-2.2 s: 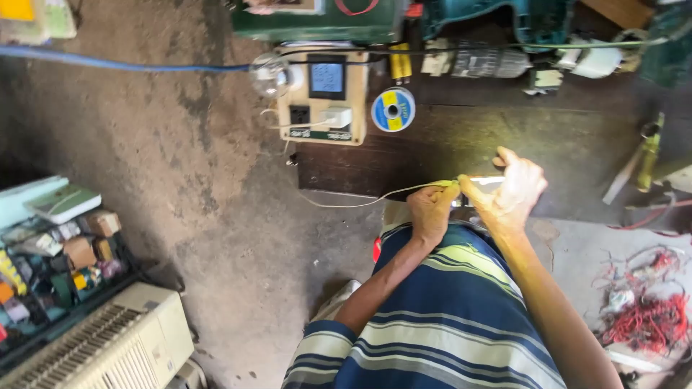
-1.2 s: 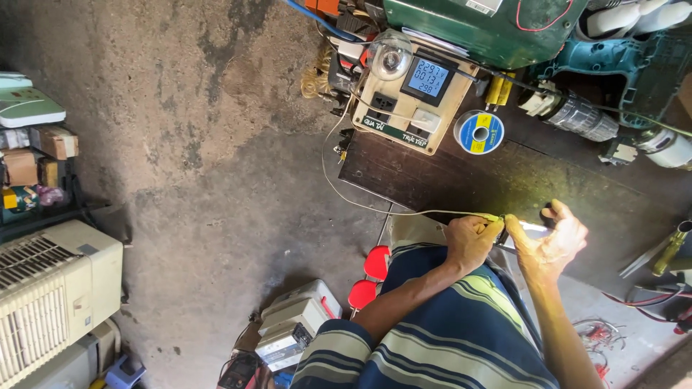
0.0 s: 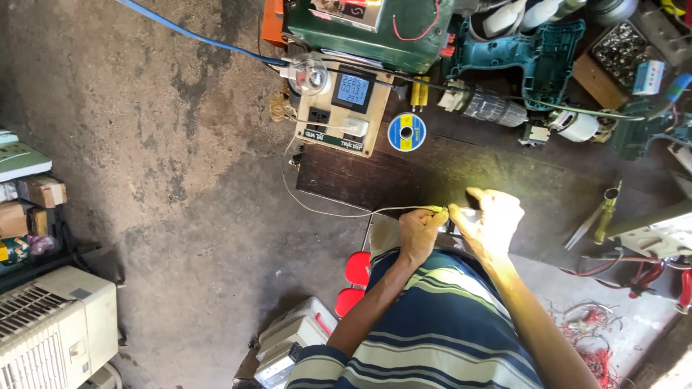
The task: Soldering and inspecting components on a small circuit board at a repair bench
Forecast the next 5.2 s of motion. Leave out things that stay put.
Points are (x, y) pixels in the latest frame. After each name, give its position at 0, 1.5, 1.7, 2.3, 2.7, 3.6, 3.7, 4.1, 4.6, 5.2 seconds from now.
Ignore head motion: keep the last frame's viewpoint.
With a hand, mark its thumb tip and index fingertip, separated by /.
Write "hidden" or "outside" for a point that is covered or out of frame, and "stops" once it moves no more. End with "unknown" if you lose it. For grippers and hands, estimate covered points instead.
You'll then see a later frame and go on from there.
right hand: (451, 208)/(467, 191) (449, 206)/(455, 210) stops

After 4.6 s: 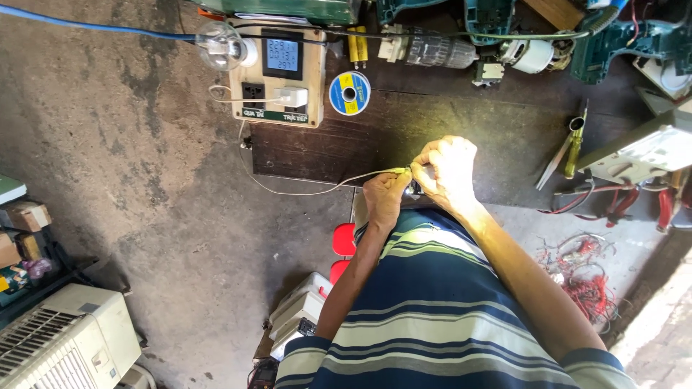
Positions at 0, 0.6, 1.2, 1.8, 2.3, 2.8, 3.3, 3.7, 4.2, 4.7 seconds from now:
right hand: (408, 163)/(417, 167) (410, 162)/(417, 167) (409, 163)/(416, 166) (424, 163)/(423, 163) (430, 167)/(423, 162) (429, 175)/(419, 169) (424, 182)/(416, 174) (424, 184)/(415, 174) (425, 183)/(416, 175) (428, 187)/(431, 160)

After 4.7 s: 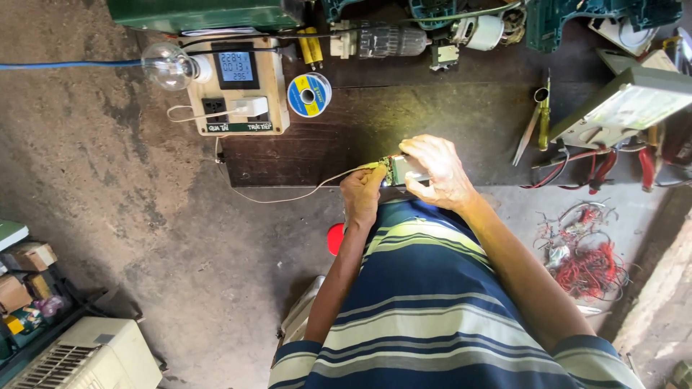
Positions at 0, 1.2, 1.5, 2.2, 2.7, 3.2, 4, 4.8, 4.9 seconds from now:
right hand: (403, 177)/(401, 150) (400, 178)/(390, 166) stops

